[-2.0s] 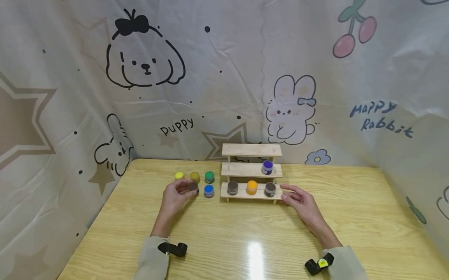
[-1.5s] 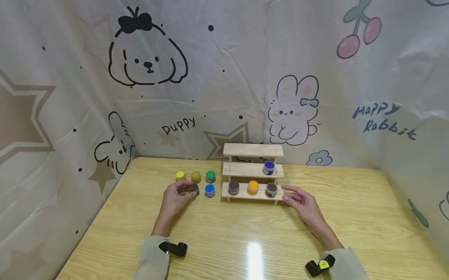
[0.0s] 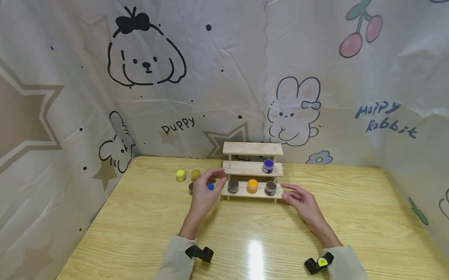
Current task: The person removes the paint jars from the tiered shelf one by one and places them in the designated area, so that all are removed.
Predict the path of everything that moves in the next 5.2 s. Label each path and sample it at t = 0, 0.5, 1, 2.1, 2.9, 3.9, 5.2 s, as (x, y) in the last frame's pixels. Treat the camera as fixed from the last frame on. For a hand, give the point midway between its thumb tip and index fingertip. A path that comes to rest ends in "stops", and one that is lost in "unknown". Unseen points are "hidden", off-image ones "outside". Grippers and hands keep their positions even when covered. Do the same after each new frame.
purple paint jar: (268, 166) (268, 166) (268, 166) (268, 166) (256, 167) (200, 167) (176, 187)
left hand: (225, 174) (244, 172) (257, 169) (267, 164) (255, 166) (200, 166) (178, 184)

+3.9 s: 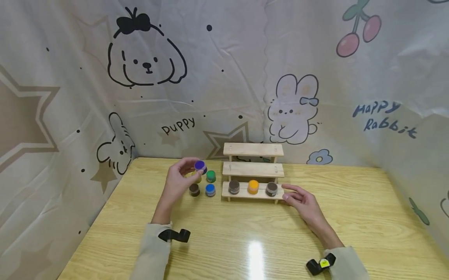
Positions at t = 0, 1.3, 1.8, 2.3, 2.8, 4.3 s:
purple paint jar: (201, 167) (177, 187) stops
left hand: (201, 166) (178, 185) (178, 186) (177, 179) (189, 174) (233, 184)

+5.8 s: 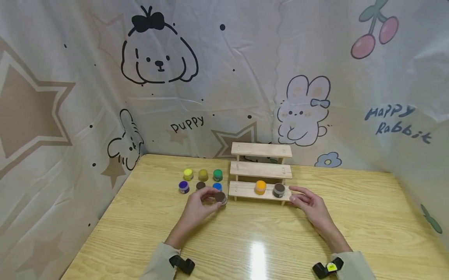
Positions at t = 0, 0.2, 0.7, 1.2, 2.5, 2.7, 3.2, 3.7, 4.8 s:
orange paint jar: (260, 187) (260, 187) (260, 187) (260, 187) (260, 187) (260, 187) (260, 187) (259, 191) (230, 198)
left hand: (220, 196) (218, 199) (215, 201) (215, 201) (253, 187) (257, 186) (261, 184) (260, 190) (233, 196)

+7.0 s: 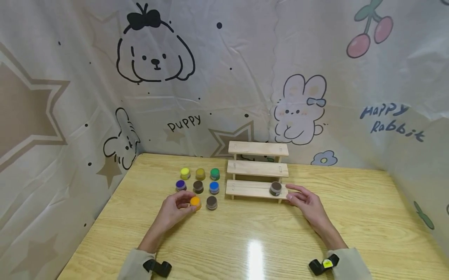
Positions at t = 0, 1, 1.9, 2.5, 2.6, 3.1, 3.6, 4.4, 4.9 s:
dark brown paint jar: (276, 188) (276, 188) (276, 188) (276, 188) (276, 188) (276, 189) (275, 189) (261, 187) (239, 187)
left hand: (196, 200) (211, 190) (251, 183) (271, 184) (272, 184) (273, 185) (275, 185) (261, 185) (239, 185)

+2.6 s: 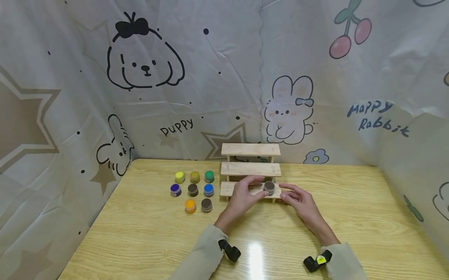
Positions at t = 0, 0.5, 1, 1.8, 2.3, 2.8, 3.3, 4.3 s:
dark brown paint jar: (269, 188) (269, 188) (268, 188) (254, 188) (232, 188) (209, 189) (188, 190) (171, 204)
left hand: (265, 184) (266, 185) (268, 185) (254, 185) (232, 186) (210, 187) (189, 188) (172, 201)

